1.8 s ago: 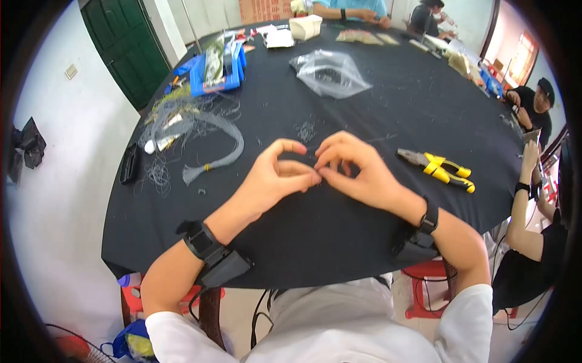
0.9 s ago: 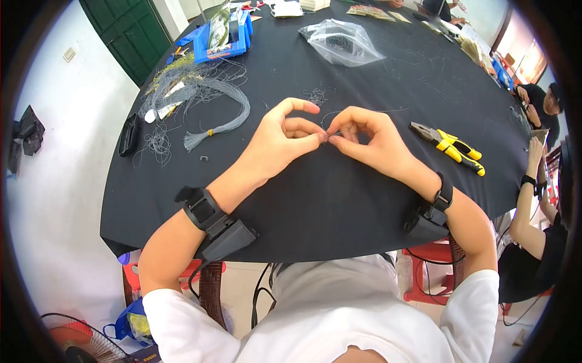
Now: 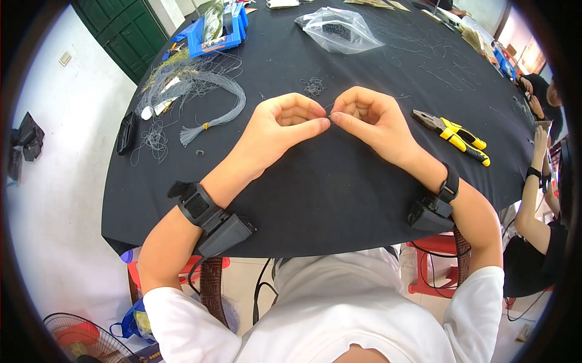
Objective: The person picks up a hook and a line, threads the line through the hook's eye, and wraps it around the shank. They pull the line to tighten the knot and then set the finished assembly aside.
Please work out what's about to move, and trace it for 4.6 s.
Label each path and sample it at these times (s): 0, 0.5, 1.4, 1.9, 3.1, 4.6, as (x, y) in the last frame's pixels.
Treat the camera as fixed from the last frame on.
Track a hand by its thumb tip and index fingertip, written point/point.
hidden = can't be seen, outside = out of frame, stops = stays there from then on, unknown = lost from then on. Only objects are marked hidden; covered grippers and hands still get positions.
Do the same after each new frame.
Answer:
thin grey fishing line strand: (331, 105) (330, 109) (328, 106) (329, 103) (330, 105) (309, 101)
small metal fishing hook: hidden hidden hidden hidden (313, 87) (303, 98)
left hand: (324, 123)/(324, 114) (323, 123)/(323, 121) (318, 117)/(320, 122) (318, 117)/(319, 123) (318, 120)/(321, 120) (296, 94)/(300, 95)
right hand: (336, 116)/(335, 115) (340, 114)/(337, 107) (333, 128)/(333, 118) (336, 129)/(339, 119) (323, 88)/(323, 83) (309, 101)/(310, 100)

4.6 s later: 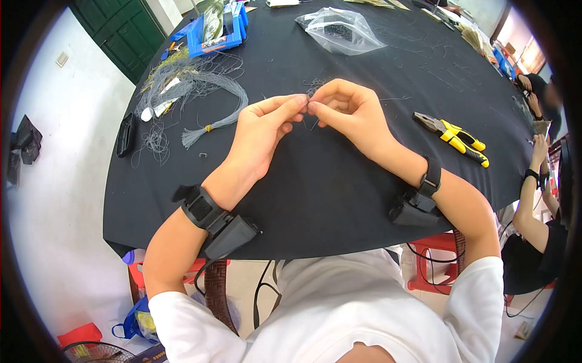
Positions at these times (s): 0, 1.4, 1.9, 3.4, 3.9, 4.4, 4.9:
left hand: (301, 98)/(304, 98) (301, 95)/(304, 95) (300, 98)/(304, 98) (313, 109)/(314, 110) (306, 101)/(307, 103) stops

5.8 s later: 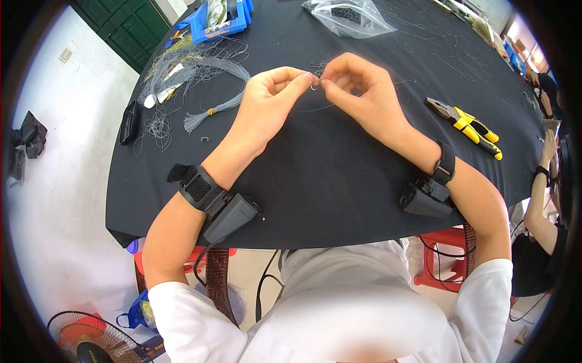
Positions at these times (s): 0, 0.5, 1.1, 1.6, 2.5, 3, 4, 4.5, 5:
thin grey fishing line strand: (323, 98) (325, 101) (322, 97) (322, 91) (359, 68) (343, 85) (343, 117) stops
small metal fishing hook: (315, 86) (316, 83) (319, 81) (328, 82) (325, 112) (323, 91) (334, 100) stops
left hand: (310, 75)/(317, 82) (309, 76)/(318, 78) (312, 83)/(314, 82) (310, 72)/(318, 73) (318, 106)/(322, 114) (316, 88)/(316, 86) (326, 98)/(325, 95) (323, 91)/(327, 87) (326, 94)/(329, 88)
right hand: (327, 88)/(327, 82) (328, 84)/(331, 80) (326, 86)/(327, 80) (313, 114)/(310, 102) (407, 28)/(402, 12) (363, 90)/(357, 85) (346, 99)/(342, 98) (350, 95)/(346, 92) (348, 97)/(345, 93)

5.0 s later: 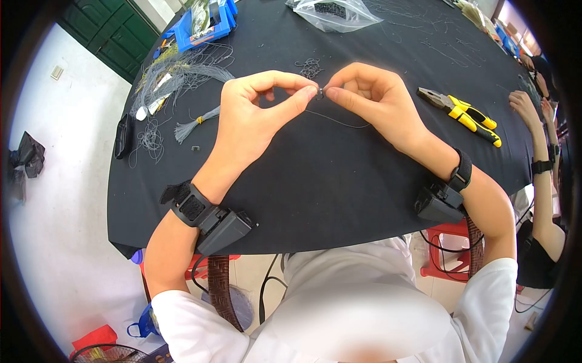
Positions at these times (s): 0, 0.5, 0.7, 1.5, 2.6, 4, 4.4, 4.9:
thin grey fishing line strand: (331, 117) (332, 120) (330, 121) (324, 98) (337, 100) (344, 102) (334, 136) (333, 137)
small metal fishing hook: (320, 94) (317, 99) (316, 98) (319, 90) (337, 105) (345, 117) (334, 103) (331, 99)
left hand: (308, 93)/(312, 87) (308, 99)/(308, 95) (308, 97)/(309, 89) (309, 92)/(309, 84) (323, 109)/(328, 98) (327, 116)/(333, 108) (322, 101)/(325, 93) (321, 95)/(324, 88)
right hand: (332, 94)/(329, 91) (334, 95)/(327, 95) (332, 98)/(326, 100) (344, 109)/(343, 99) (343, 98)/(341, 92) (354, 91)/(354, 85) (341, 114)/(341, 120) (337, 117)/(340, 125)

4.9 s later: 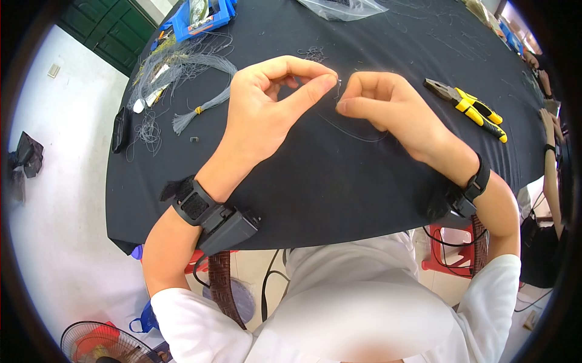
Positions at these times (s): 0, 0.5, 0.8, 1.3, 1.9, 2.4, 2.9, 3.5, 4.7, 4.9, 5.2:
thin grey fishing line strand: (341, 127) (327, 106) (355, 96) (362, 105) (328, 106) (360, 93) (347, 114) (359, 102) (359, 96) (359, 89) (345, 104)
small metal fishing hook: (339, 86) (335, 84) (346, 95) (354, 99) (331, 83) (360, 106) (347, 87) (352, 99) (350, 101) (357, 102) (345, 90)
left hand: (328, 82)/(332, 75) (322, 83)/(323, 75) (336, 91)/(336, 86) (338, 98)/(343, 87) (324, 79)/(323, 74) (344, 102)/(349, 95) (330, 85)/(336, 77) (341, 98)/(344, 91) (341, 95)/(341, 88) (348, 99)/(349, 90) (334, 86)/(336, 76)
right hand: (345, 105)/(348, 114) (345, 116)/(349, 113) (368, 74)/(366, 70) (360, 80)/(362, 74) (347, 113)/(351, 112) (369, 64)/(370, 61) (345, 93)/(342, 90) (369, 74)/(364, 69) (368, 78)/(369, 72) (369, 67)/(375, 58) (339, 98)/(343, 101)

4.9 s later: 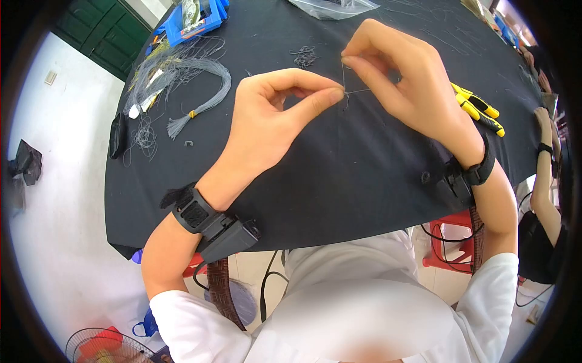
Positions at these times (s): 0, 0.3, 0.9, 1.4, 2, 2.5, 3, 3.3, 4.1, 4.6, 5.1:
thin grey fishing line strand: (347, 87) (335, 103) (336, 89) (343, 91) (328, 113) (316, 101) (324, 100) (324, 100) (329, 85) (325, 95) (326, 79)
small metal fishing hook: (346, 101) (334, 89) (329, 87) (336, 86) (324, 78) (316, 77) (320, 73) (323, 74) (315, 69) (319, 73) (316, 74)
left hand: (337, 98)/(338, 88) (323, 85)/(324, 76) (321, 84)/(323, 76) (324, 85)/(327, 74) (315, 75)/(316, 66) (310, 68)/(313, 67) (314, 76)/(314, 72) (312, 78)/(315, 70) (305, 71)/(306, 63) (310, 73)/(311, 65) (310, 73)/(308, 64)
right hand: (357, 64)/(362, 55) (329, 97)/(333, 100) (344, 81)/(353, 78) (340, 68)/(347, 65) (323, 100)/(326, 108) (332, 100)/(327, 87) (330, 90)/(329, 81) (333, 89)/(330, 80) (342, 75)/(343, 68) (331, 88)/(327, 83) (345, 82)/(357, 74)

